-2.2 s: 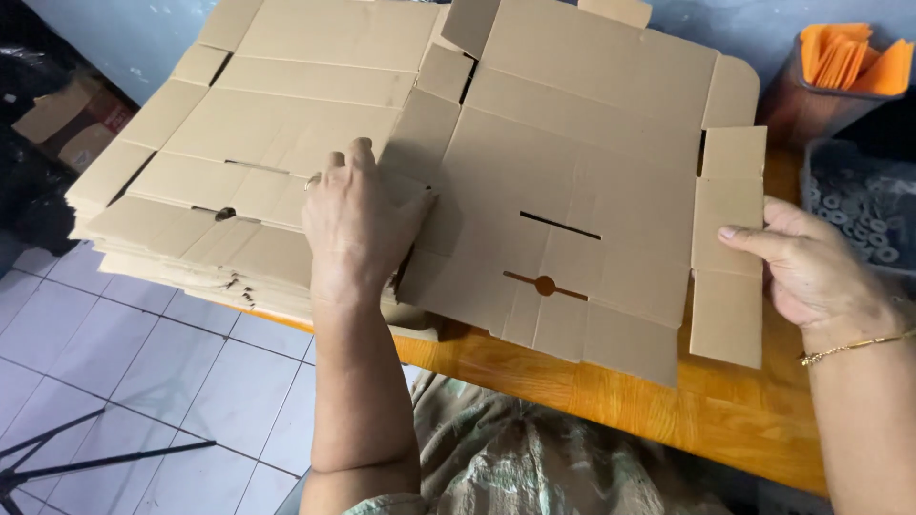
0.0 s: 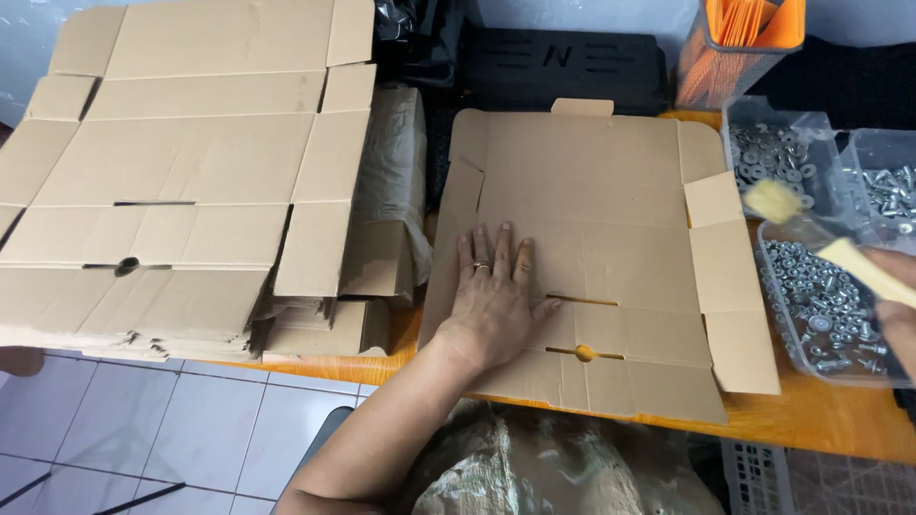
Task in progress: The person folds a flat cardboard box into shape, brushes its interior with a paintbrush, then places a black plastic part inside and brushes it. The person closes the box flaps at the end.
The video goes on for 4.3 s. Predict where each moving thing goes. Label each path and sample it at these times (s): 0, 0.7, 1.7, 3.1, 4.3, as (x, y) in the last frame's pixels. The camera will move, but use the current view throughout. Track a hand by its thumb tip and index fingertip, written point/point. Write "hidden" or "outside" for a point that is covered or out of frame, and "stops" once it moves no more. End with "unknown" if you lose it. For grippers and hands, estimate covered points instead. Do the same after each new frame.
paintbrush with cream and orange handle: (844, 255) (674, 196) (620, 246) (568, 205) (667, 297)
left hand: (558, 299)/(527, 240) (557, 300)/(528, 238) (543, 283)/(515, 226) (489, 249)/(478, 211) (574, 321)/(537, 245)
right hand: (883, 299)/(862, 253) (667, 204)/(672, 196) (625, 266)/(622, 244) (575, 225)/(564, 200) (665, 314)/(661, 290)

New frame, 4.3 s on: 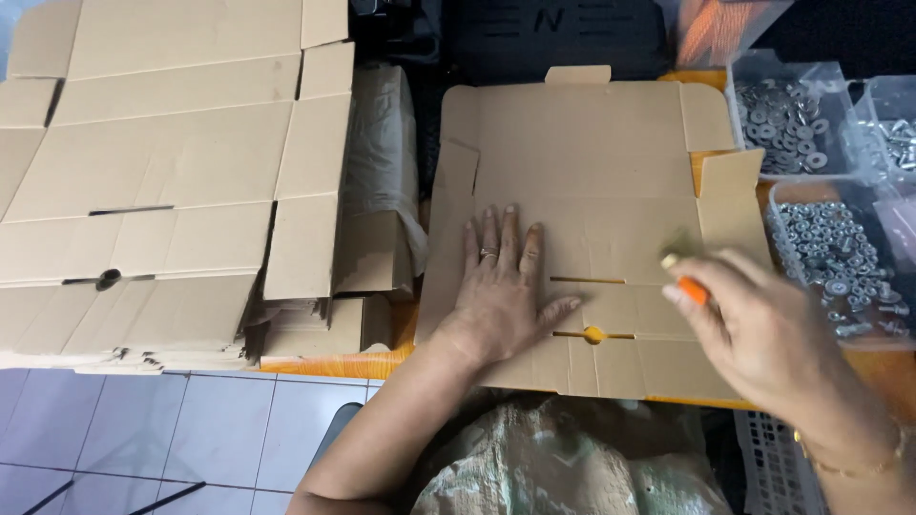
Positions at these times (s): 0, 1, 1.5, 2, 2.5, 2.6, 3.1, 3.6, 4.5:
die-cut brown cardboard box: (587, 229) (587, 229) (587, 229) (583, 224) (580, 240) (583, 235) (573, 161) (563, 155) (568, 153)
paintbrush with cream and orange handle: (677, 270) (693, 256) (676, 154) (613, 75) (616, 60) (612, 49) (673, 73) (628, 64) (619, 214)
left hand: (580, 301)/(537, 224) (601, 378)/(590, 276) (576, 297)/(539, 230) (572, 309)/(534, 237) (576, 325)/(534, 250) (572, 325)/(534, 252) (562, 274)/(537, 221) (566, 261)/(529, 234) (541, 247)/(517, 197)
right hand: (676, 288)/(671, 264) (707, 274)/(705, 248) (661, 128)/(644, 140) (609, 115)/(616, 82) (595, 81)/(610, 76) (593, 66)/(610, 61) outside outside/(657, 27) (598, 242)/(604, 215)

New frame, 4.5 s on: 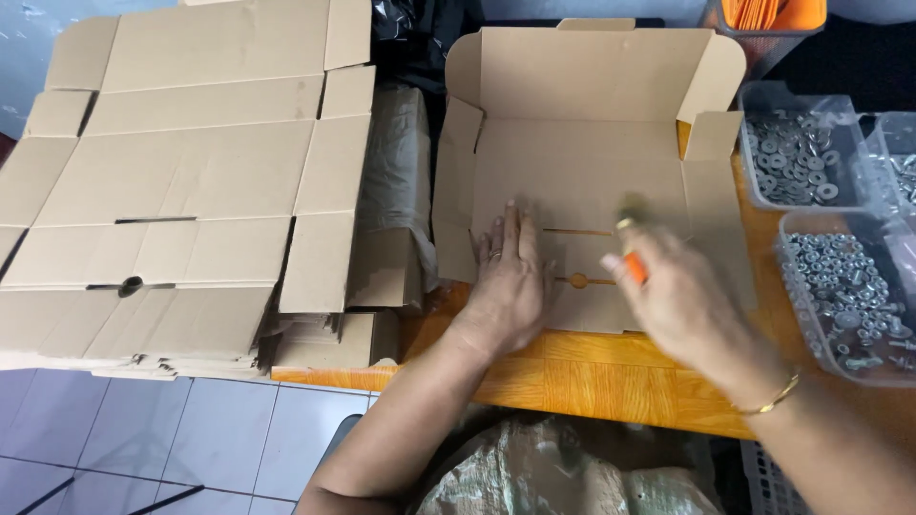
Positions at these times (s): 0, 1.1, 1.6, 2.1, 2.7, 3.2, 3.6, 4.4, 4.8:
paintbrush with cream and orange handle: (628, 239) (546, 229) (535, 226) (634, 326) (704, 339) (697, 238) (649, 193) (596, 216) (594, 214)
left hand: (550, 267)/(527, 217) (497, 206)/(468, 205) (484, 204)/(464, 205) (564, 252)/(535, 225) (590, 347)/(562, 244) (588, 343)/(564, 249) (597, 349)/(558, 250) (633, 344)/(627, 281) (639, 341)/(638, 293)
right hand: (606, 266)/(613, 239) (543, 237)/(529, 236) (534, 242)/(527, 243) (629, 349)/(606, 311) (716, 372)/(706, 330) (686, 259)/(695, 234) (640, 212)/(638, 190) (604, 194)/(598, 202) (590, 208)/(583, 202)

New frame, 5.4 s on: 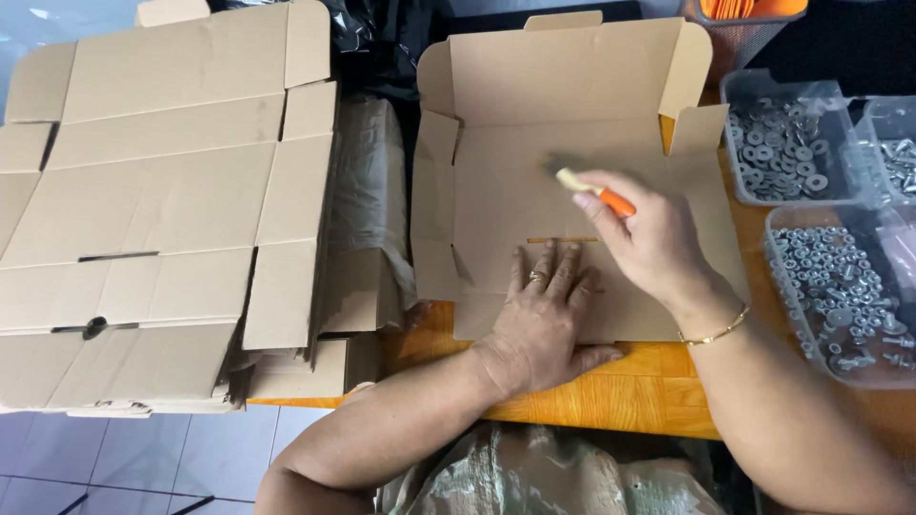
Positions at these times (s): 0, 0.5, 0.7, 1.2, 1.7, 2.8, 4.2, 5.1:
paintbrush with cream and orange handle: (581, 185) (564, 204) (638, 153) (620, 162) (637, 150) (599, 175) (644, 246) (620, 183)
left hand: (620, 358)/(593, 276) (618, 358)/(594, 276) (617, 357)/(599, 287) (616, 357)/(600, 287) (615, 351)/(599, 291) (619, 319)/(577, 289) (593, 297)/(532, 231) (579, 286)/(526, 222)
right hand: (582, 198)/(578, 176) (563, 219)/(551, 200) (630, 175)/(634, 150) (608, 184)/(617, 157) (631, 157)/(636, 141) (594, 185)/(595, 169) (626, 235)/(667, 267) (623, 192)/(617, 182)

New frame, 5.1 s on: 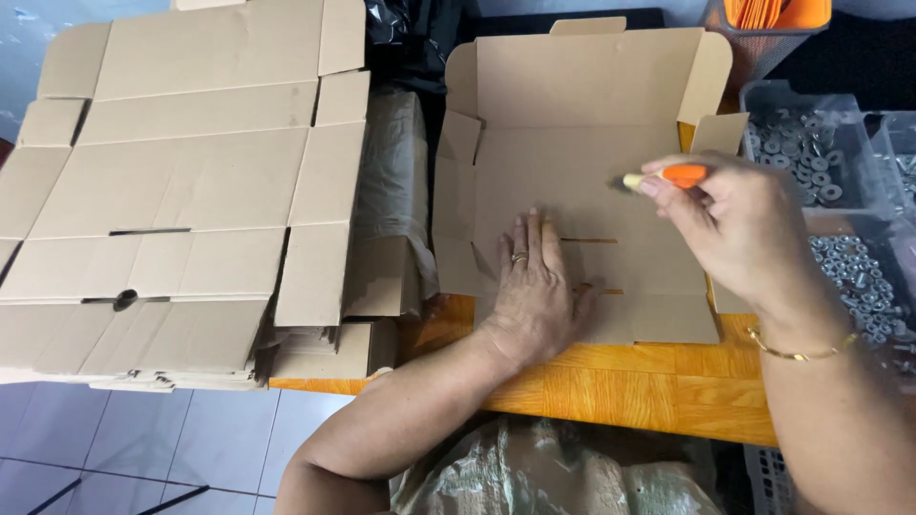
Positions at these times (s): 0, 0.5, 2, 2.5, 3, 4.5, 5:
die-cut brown cardboard box: (580, 183) (580, 183) (581, 185) (580, 184) (590, 185) (583, 201) (586, 200)
paintbrush with cream and orange handle: (648, 180) (639, 206) (808, 219) (853, 268) outside outside outside
left hand: (596, 283)/(546, 218) (524, 266)/(510, 198) (614, 314)/(585, 311) (601, 284)/(570, 290) (607, 290)/(576, 294) (481, 320)/(503, 300) (475, 317)/(494, 297)
right hand: (651, 189)/(645, 180) (658, 215)/(641, 199) (798, 239)/(798, 209) (841, 294)/(842, 269) outside (732, 307)/(723, 288) (742, 311)/(771, 260)

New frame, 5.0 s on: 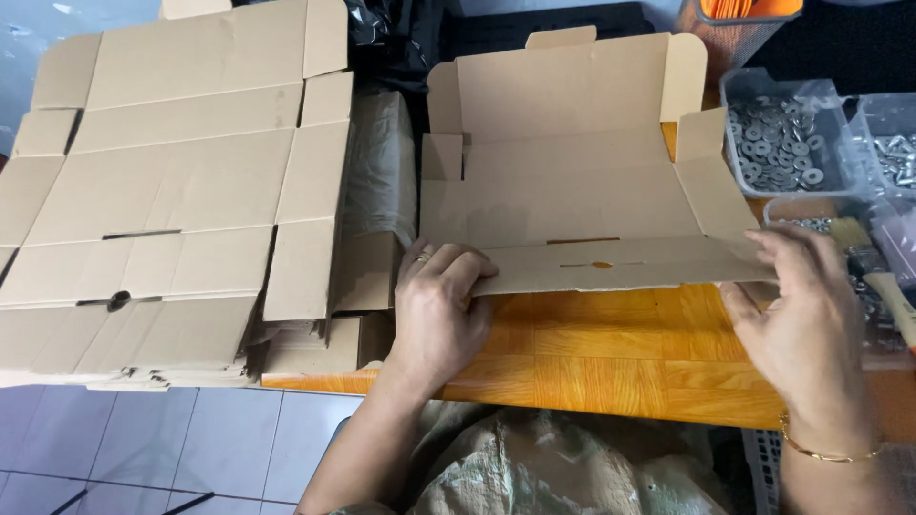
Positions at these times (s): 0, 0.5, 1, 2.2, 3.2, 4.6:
left hand: (466, 302)/(484, 281) (468, 290)/(478, 280) (471, 310)/(478, 291) (447, 256)/(412, 206) (478, 290)/(483, 253) (513, 270)/(502, 236)
right hand: (732, 290)/(758, 237) (725, 291)/(741, 263) (781, 258)/(774, 238) (765, 250)/(773, 231) (724, 242)/(749, 207) (696, 238)/(726, 192)

